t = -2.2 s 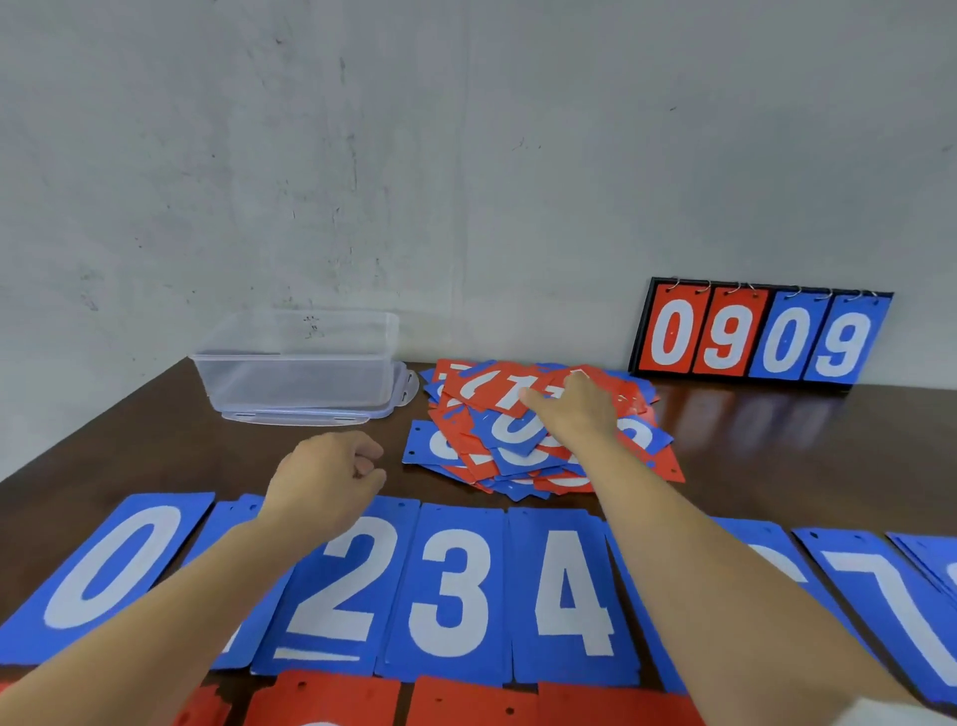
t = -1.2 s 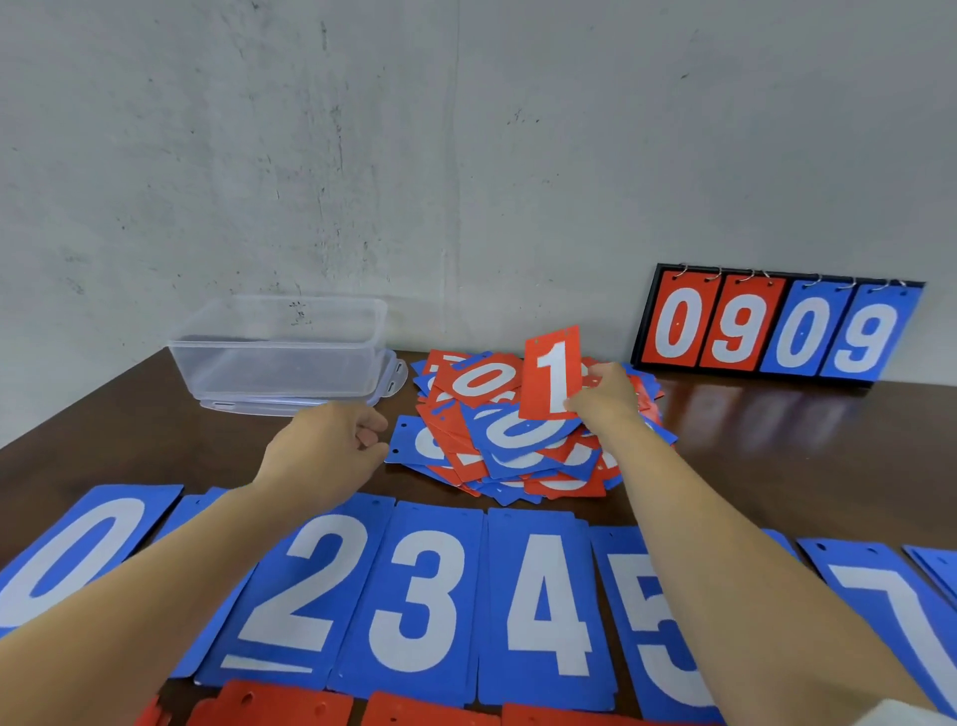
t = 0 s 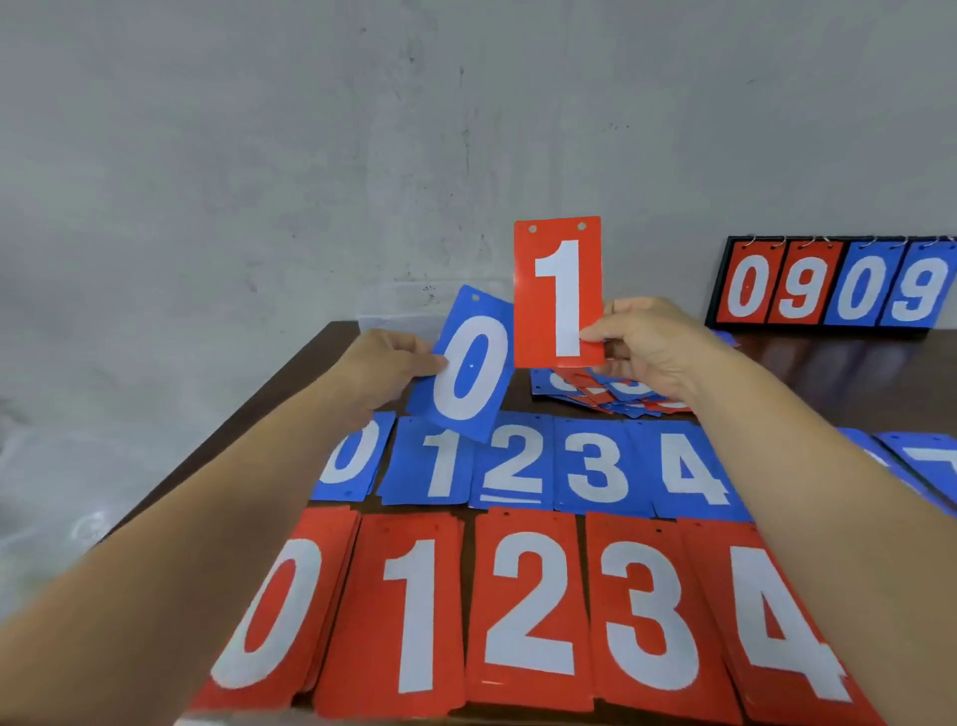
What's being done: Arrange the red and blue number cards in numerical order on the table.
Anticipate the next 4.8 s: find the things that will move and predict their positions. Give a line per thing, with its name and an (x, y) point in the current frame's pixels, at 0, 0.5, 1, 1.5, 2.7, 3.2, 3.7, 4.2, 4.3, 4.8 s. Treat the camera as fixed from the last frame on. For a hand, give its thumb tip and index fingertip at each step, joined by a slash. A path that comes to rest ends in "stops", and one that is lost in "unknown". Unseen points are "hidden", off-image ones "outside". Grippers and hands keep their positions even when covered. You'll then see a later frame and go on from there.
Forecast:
red number 1 card: (558, 292) (431, 430) (370, 592) (383, 619) hidden hidden hidden hidden hidden (457, 603)
blue number 0 card: (470, 364) (343, 405) (346, 443) (351, 451) (342, 447) stops
red number 7 card: hidden (641, 352) (641, 352) (641, 352) (641, 352) (674, 322) (714, 287) (687, 277) (689, 296) (764, 348)
red number 6 card: hidden hidden hidden hidden (639, 373) (659, 353) (681, 332) (643, 324) (631, 331) (628, 370)
left hand: (447, 362)/(447, 373) (305, 409)/(303, 419) (309, 441)/(304, 439) (324, 437)/(312, 417) (563, 379)/(546, 366) (577, 374)/(561, 359) (608, 365)/(592, 351) (629, 325)/(629, 325) (617, 330)/(617, 332) (609, 375)/(599, 383)
right hand: (580, 338)/(577, 327) (469, 447)/(467, 461) (409, 564)/(412, 585) (416, 572)/(431, 577) (635, 346)/(697, 338) unknown

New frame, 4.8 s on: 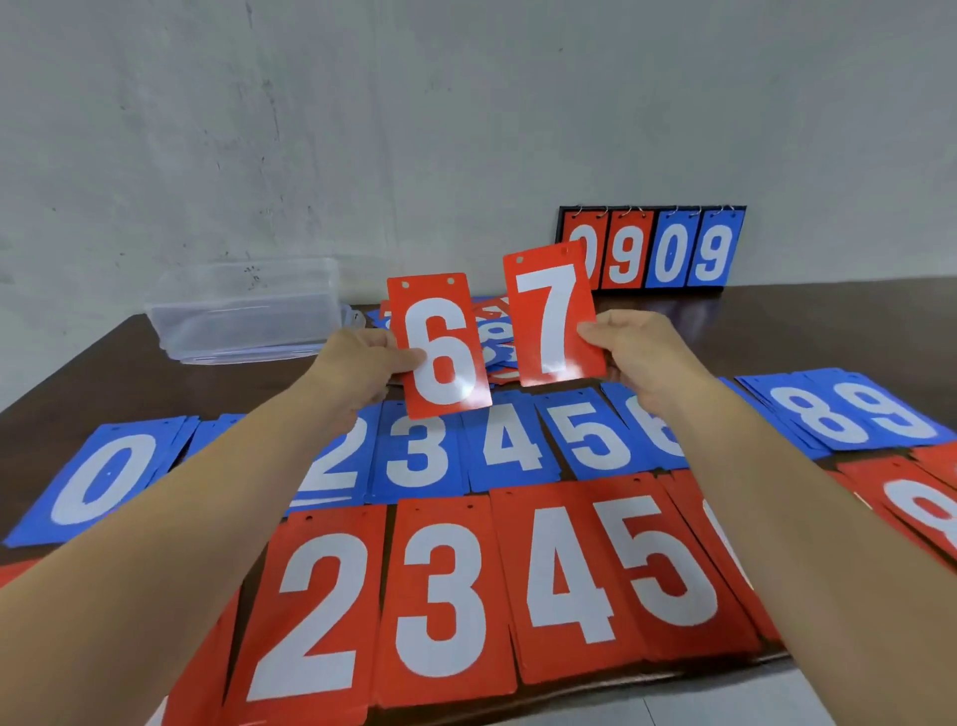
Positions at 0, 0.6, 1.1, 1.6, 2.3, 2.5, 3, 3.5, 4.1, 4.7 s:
red number 7 card: (553, 313) (661, 364) (858, 439) (835, 528) (829, 541) stops
red number 6 card: (440, 344) (503, 376) (674, 470) (709, 521) (715, 529) stops
blue number 6 card: (467, 353) (467, 353) (467, 353) (467, 353) (467, 353) (467, 353) (467, 353) (467, 353) (441, 363) (420, 338)
blue number 8 card: (476, 333) (476, 333) (476, 333) (476, 333) (476, 333) (476, 333) (476, 333) (476, 333) (515, 351) (519, 352)
left hand: (422, 351)/(406, 361) (493, 388)/(486, 398) (696, 486)/(692, 494) (747, 531)/(693, 487) (735, 507)/(685, 447) (674, 473)/(635, 419) (438, 375)/(416, 354) (452, 343)/(421, 349) (424, 361)/(410, 358) (404, 346)/(386, 340)
right hand: (577, 324)/(570, 333) (699, 374)/(687, 365) (931, 459)/(902, 437) (925, 541)/(917, 492) (875, 496)/(869, 458) (796, 443)/(790, 413) (593, 340)/(598, 327) (524, 329)/(529, 323) (544, 332)/(545, 344) (537, 345)/(563, 311)

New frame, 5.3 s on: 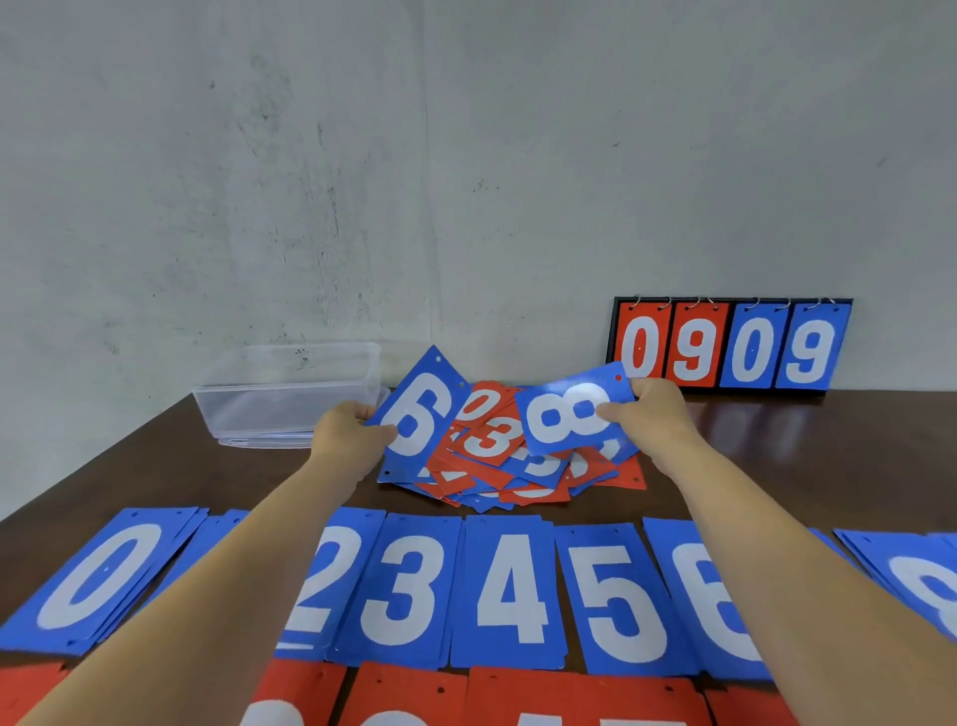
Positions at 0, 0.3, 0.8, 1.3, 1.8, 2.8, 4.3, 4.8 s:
blue number 6 card: (417, 412) (434, 404) (465, 435) (520, 477) (674, 532) (719, 590) (729, 574) (729, 574)
blue number 8 card: (574, 410) (586, 400) (639, 418) (728, 438) outside outside hidden hidden
red number 3 card: (493, 437) (493, 437) (493, 437) (493, 437) (493, 437) (493, 437) (493, 437) (546, 423)
left hand: (394, 428)/(384, 425) (406, 443)/(402, 422) (451, 457)/(456, 451) (512, 506)/(509, 492) (670, 552)/(659, 538) (713, 588)/(691, 584) (476, 407)/(442, 395) (442, 404)/(429, 410)
right hand: (598, 409)/(612, 409) (617, 398)/(617, 388) (668, 383)/(677, 389) (762, 443)/(766, 426) outside outside (479, 432)/(551, 404) (560, 438)/(574, 423)

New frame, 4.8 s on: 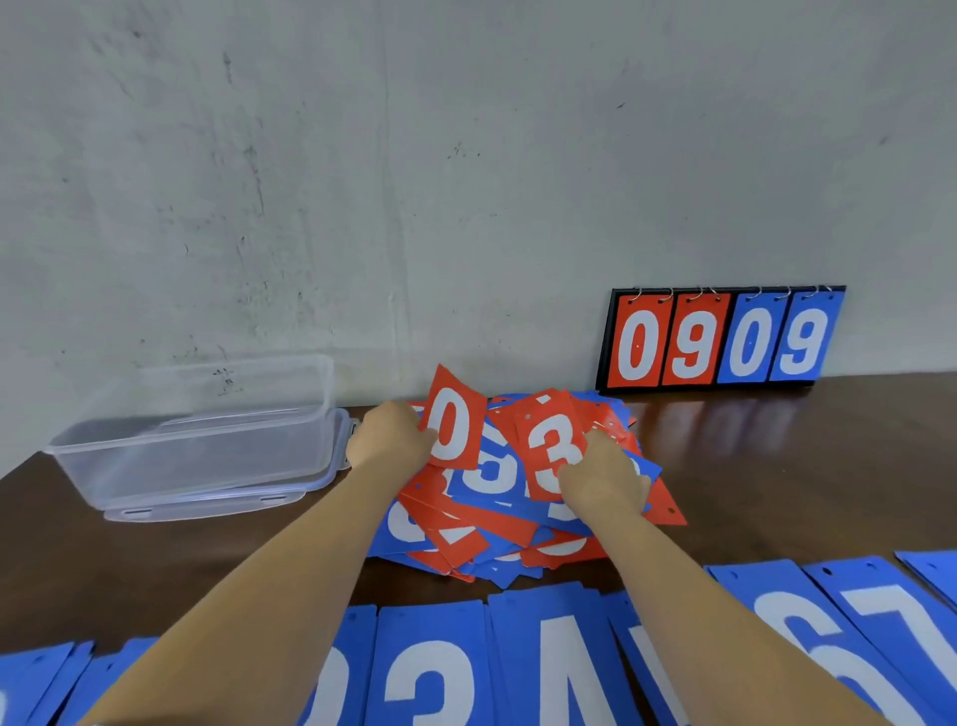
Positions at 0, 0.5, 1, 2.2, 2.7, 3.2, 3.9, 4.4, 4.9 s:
red number 0 card: (452, 419) (447, 442) (442, 429) outside outside outside outside stops
red number 3 card: (552, 446) (574, 418) (590, 407) outside outside outside outside stops
left hand: (421, 432)/(410, 444) (412, 451)/(395, 460) (415, 450)/(418, 460) unknown
right hand: (573, 465)/(584, 443) (588, 441)/(595, 434) (607, 437)/(619, 429) outside outside outside (617, 685)/(618, 633) (585, 477)/(614, 473) (526, 449)/(576, 418)

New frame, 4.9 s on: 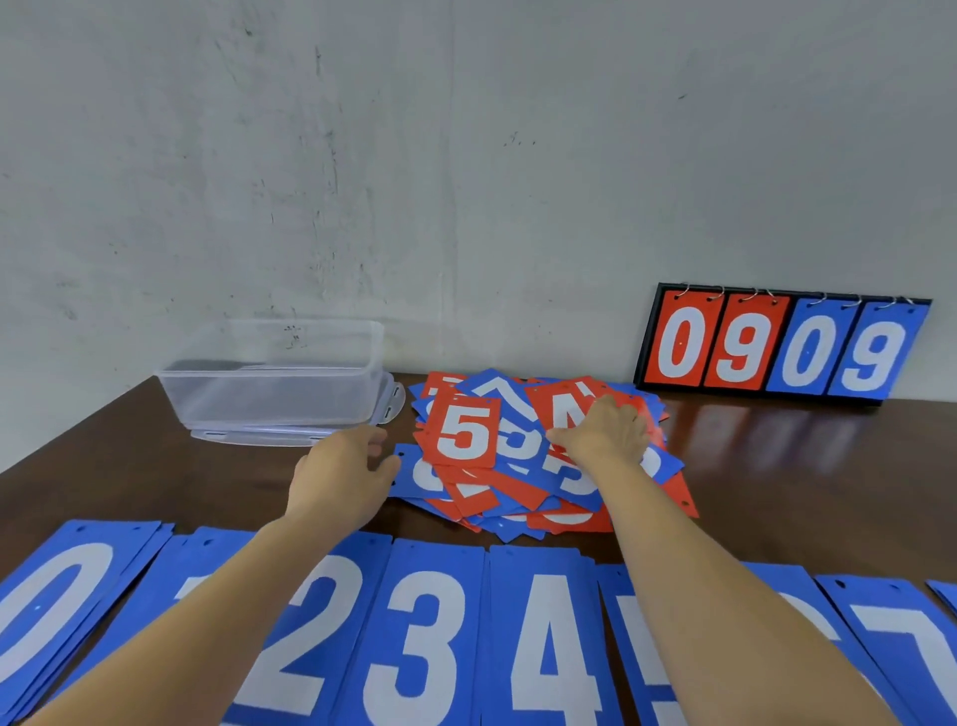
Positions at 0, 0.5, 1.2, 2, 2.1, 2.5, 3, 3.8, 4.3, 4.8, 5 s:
red number 4 card: (565, 410) (455, 401) (316, 450) (293, 498) (293, 519) (432, 709) outside outside outside stops
red number 5 card: (464, 431) (465, 427) (467, 423) (503, 382) (521, 385) (723, 617) outside outside outside stops
left hand: (392, 456)/(380, 428) (448, 419)/(434, 417) (296, 470)/(295, 454) (259, 544)/(261, 517) (255, 569)/(256, 544) outside outside outside outside/(534, 725) (471, 510)/(439, 485) (456, 479)/(431, 459)
right hand: (551, 429)/(605, 406) (475, 421)/(474, 416) (456, 442)/(513, 400) (541, 412)/(532, 410) (567, 420)/(550, 417) outside outside outside outside (651, 494)/(655, 495) (631, 468)/(632, 463)

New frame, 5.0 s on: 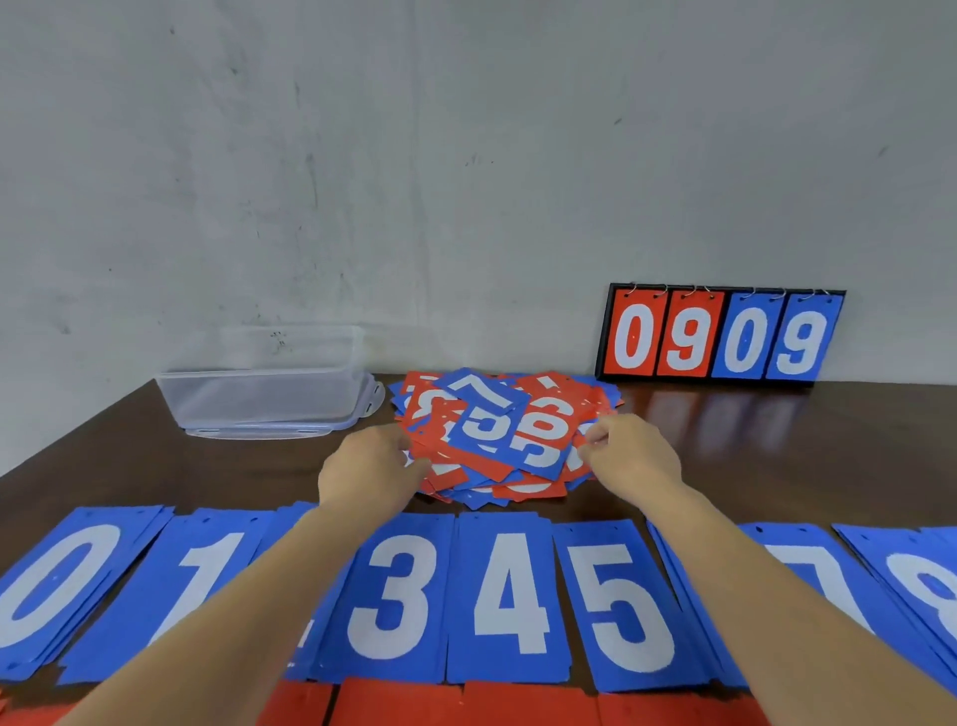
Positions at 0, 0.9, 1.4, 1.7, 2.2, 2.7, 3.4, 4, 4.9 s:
blue number 5 card: (484, 427) (484, 427) (494, 468) (485, 437) (451, 392) (502, 450) (619, 555) (601, 577) (618, 599)
blue number 7 card: (478, 392) (470, 427) (495, 419) (529, 393) (554, 366) (614, 388) (833, 549) (808, 587) (811, 551)
left hand: (428, 455)/(406, 440) (441, 435)/(427, 421) (502, 462)/(447, 438) (481, 451)/(456, 450) (423, 407)/(419, 429) (486, 469)/(472, 471) (608, 566)/(590, 584) (601, 589)/(568, 589) (476, 448)/(438, 454)
right hand: (582, 441)/(585, 437) (497, 421)/(503, 405) (513, 439)/(535, 429) (545, 420)/(550, 419) (571, 394)/(582, 390) (643, 424)/(651, 421) (913, 585)/(919, 581) (874, 605)/(895, 597) (555, 433)/(577, 412)

